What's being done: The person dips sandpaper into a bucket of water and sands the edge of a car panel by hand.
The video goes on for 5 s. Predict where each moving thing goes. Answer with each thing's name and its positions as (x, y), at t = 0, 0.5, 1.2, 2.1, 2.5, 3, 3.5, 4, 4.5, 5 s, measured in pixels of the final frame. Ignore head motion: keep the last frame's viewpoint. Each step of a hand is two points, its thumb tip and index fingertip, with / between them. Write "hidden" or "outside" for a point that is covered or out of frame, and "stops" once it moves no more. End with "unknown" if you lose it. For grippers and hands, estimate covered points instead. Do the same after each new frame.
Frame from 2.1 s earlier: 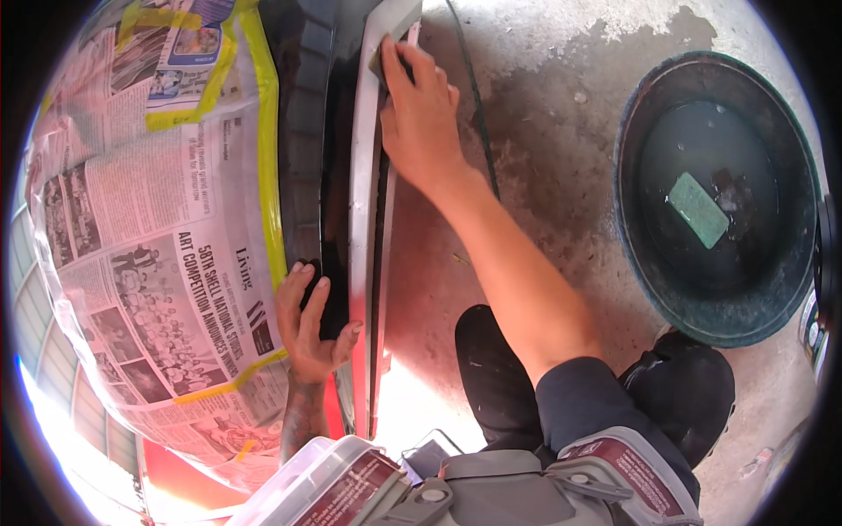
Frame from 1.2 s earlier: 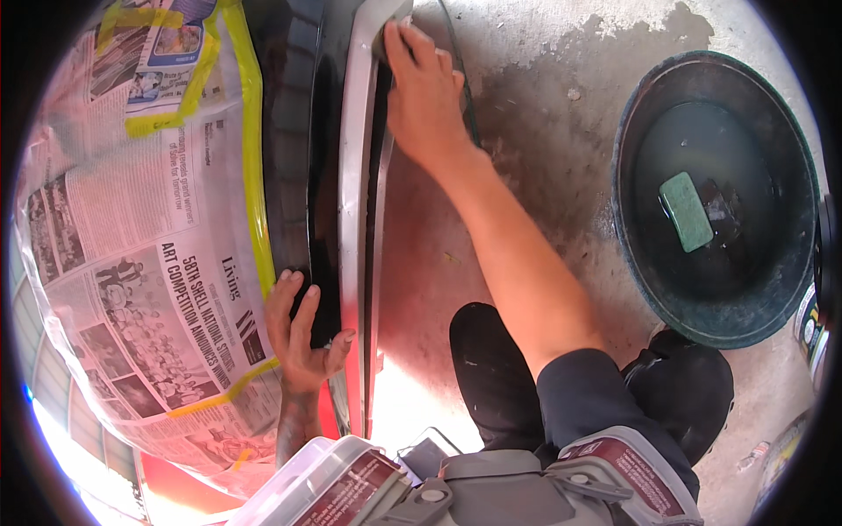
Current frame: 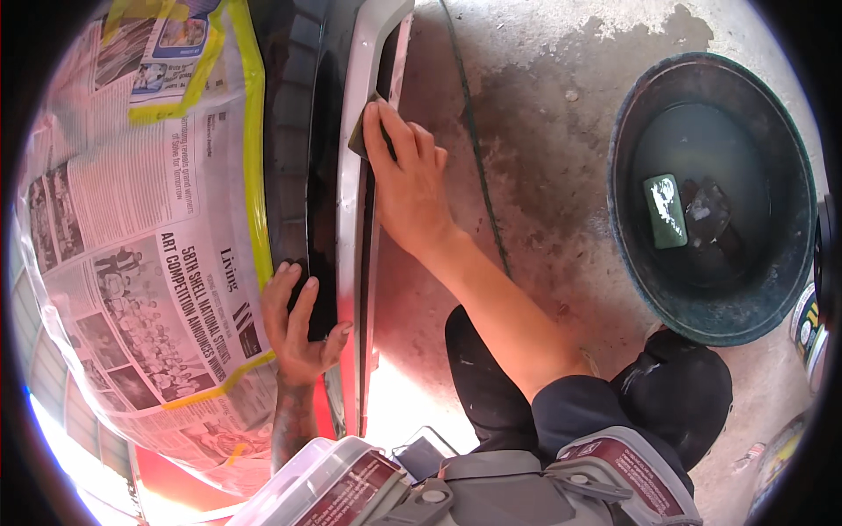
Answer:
dark sandpaper-wrapped block: (363, 133) (358, 161) (372, 53) (381, 150) (392, 109) (398, 94) (388, 156) (401, 85) (387, 119) (397, 96)
right hand: (392, 149)/(371, 89) (380, 196)/(373, 131) (402, 101)/(384, 41) (387, 152)/(360, 140) (396, 134)/(358, 129) (395, 131)/(369, 124) (393, 159)/(352, 151) (403, 117)/(363, 101) (384, 129)/(361, 126) (393, 115)/(352, 116)

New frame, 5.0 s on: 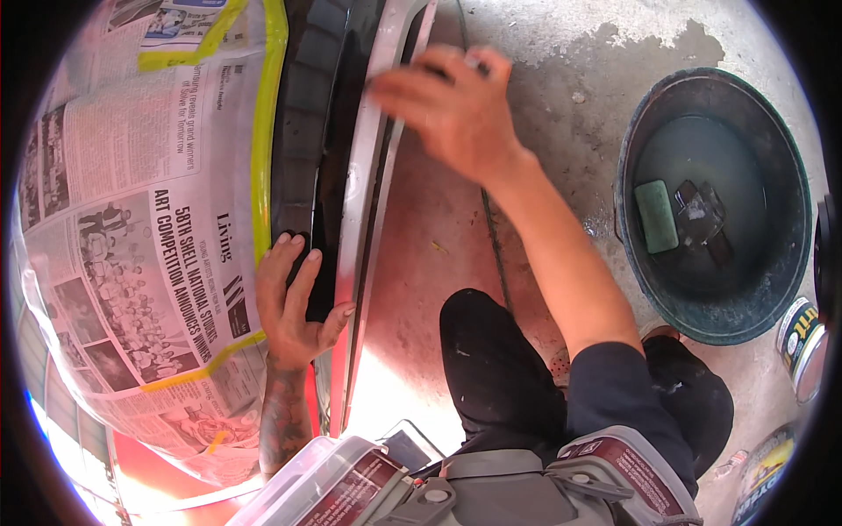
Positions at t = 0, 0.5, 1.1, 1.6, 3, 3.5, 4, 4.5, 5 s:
dark sandpaper-wrapped block: (421, 72) (413, 23) (398, 50) (395, 55) (473, 26) (447, 70) (425, 58) (418, 88) (425, 66)
right hand: (414, 91)/(373, 87) (427, 53)/(396, 33) (414, 81)/(395, 40) (408, 97)/(395, 39) (465, 40)/(469, 5) (433, 99)/(410, 64) (421, 92)/(420, 90) (419, 102)/(416, 101) (422, 100)/(420, 100)

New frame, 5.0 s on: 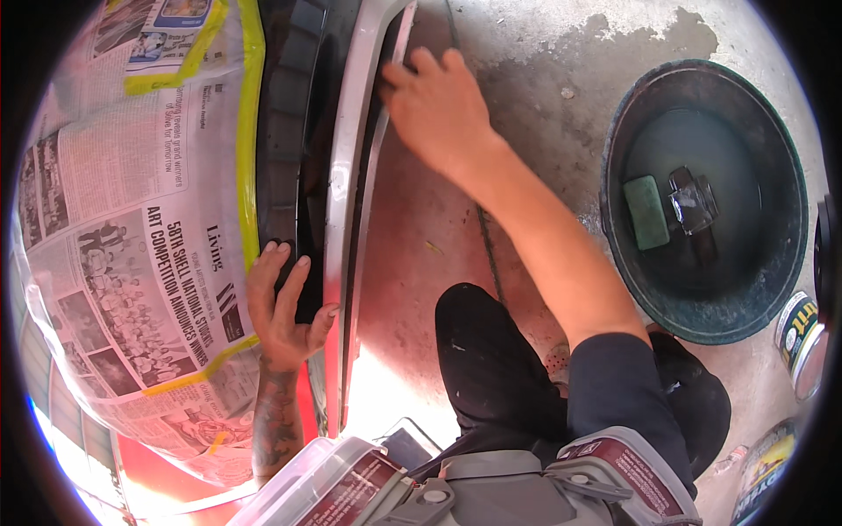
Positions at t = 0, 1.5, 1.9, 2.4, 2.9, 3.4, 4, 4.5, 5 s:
dark sandpaper-wrapped block: (405, 70) (436, 58) (434, 57) (420, 60) (407, 64) (407, 38) (410, 100) (399, 75) (398, 86)
right hand: (403, 104)/(401, 105) (426, 81)/(398, 42) (416, 83)/(400, 46) (414, 79)/(404, 38) (399, 83)/(410, 42) (404, 72)/(412, 31) (414, 103)/(389, 72) (399, 115)/(394, 106) (403, 105)/(389, 93)

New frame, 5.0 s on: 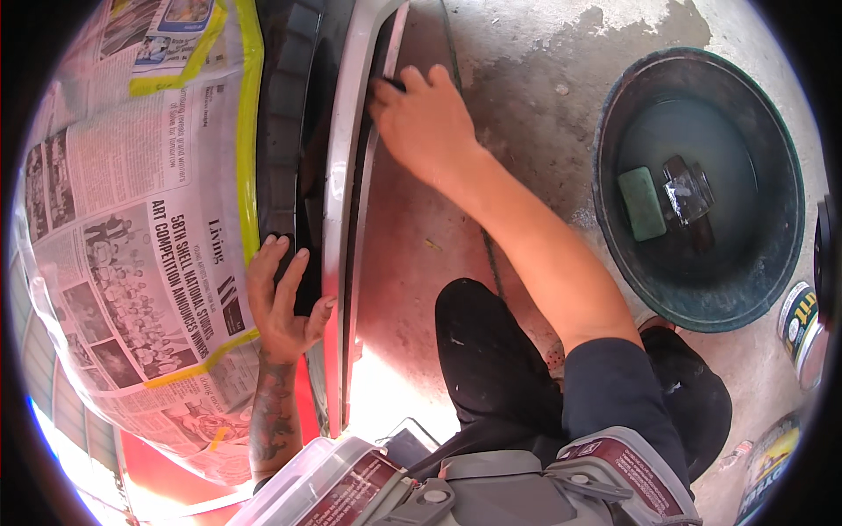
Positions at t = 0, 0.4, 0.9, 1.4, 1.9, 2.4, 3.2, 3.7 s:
dark sandpaper-wrapped block: (392, 85) (402, 121) (413, 111) (425, 45) (396, 75) (398, 60) (424, 52) (393, 67)
right hand: (397, 104)/(384, 92) (407, 138)/(378, 112) (416, 128)/(387, 87) (417, 82)/(393, 43) (396, 106)/(402, 54) (387, 91)/(401, 53) (407, 95)/(393, 50) (396, 105)/(378, 81)

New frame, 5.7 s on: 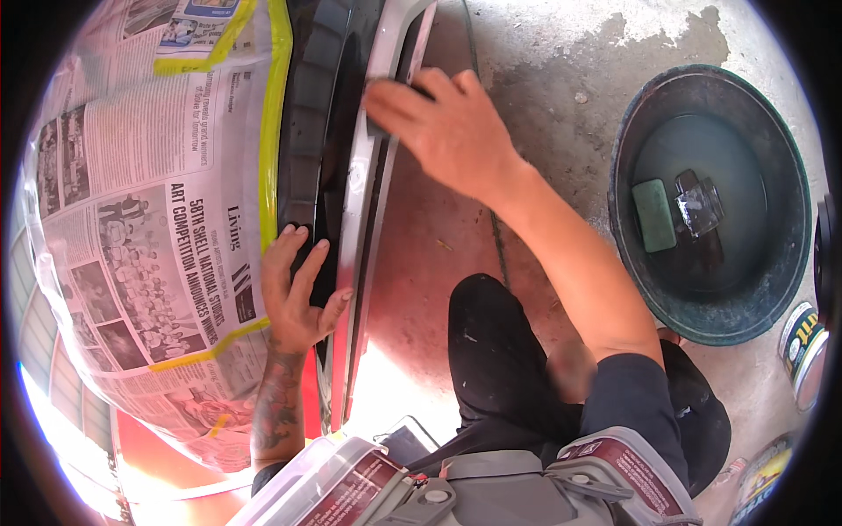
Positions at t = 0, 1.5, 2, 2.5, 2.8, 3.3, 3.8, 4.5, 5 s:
dark sandpaper-wrapped block: (407, 96) (394, 118) (414, 95) (421, 35) (404, 102) (400, 117) (400, 55) (409, 134) (648, 73)
right hand: (411, 130)/(381, 108) (399, 131)/(369, 120) (417, 120)/(375, 103) (435, 80)/(398, 38) (407, 134)/(375, 86) (398, 156)/(379, 102) (411, 95)/(409, 32) (404, 138)/(394, 86) (641, 79)/(611, 47)

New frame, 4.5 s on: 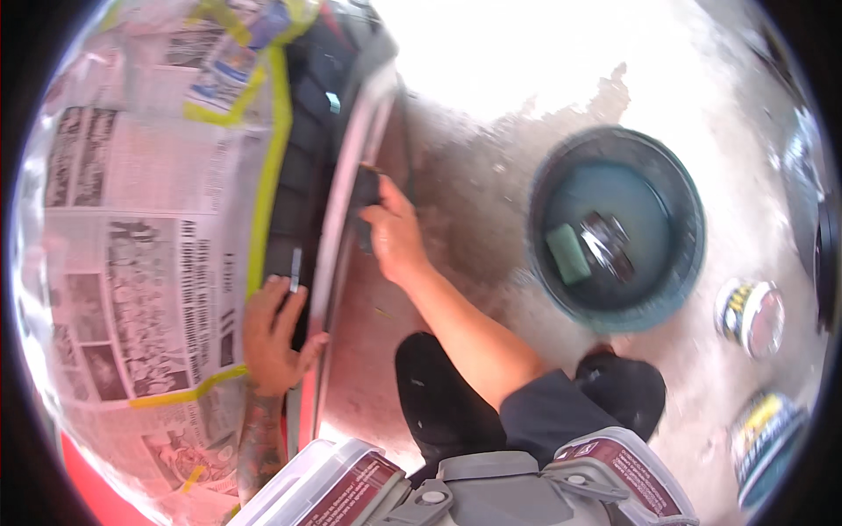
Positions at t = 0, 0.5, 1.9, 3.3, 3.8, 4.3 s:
dark sandpaper-wrapped block: (367, 205) (549, 145) hidden hidden hidden (639, 187)
right hand: (363, 209)/(356, 165) (542, 151)/(522, 129) (607, 196)/(622, 185) (654, 204)/(651, 197) (640, 206)/(640, 189) (653, 172)/(663, 168)

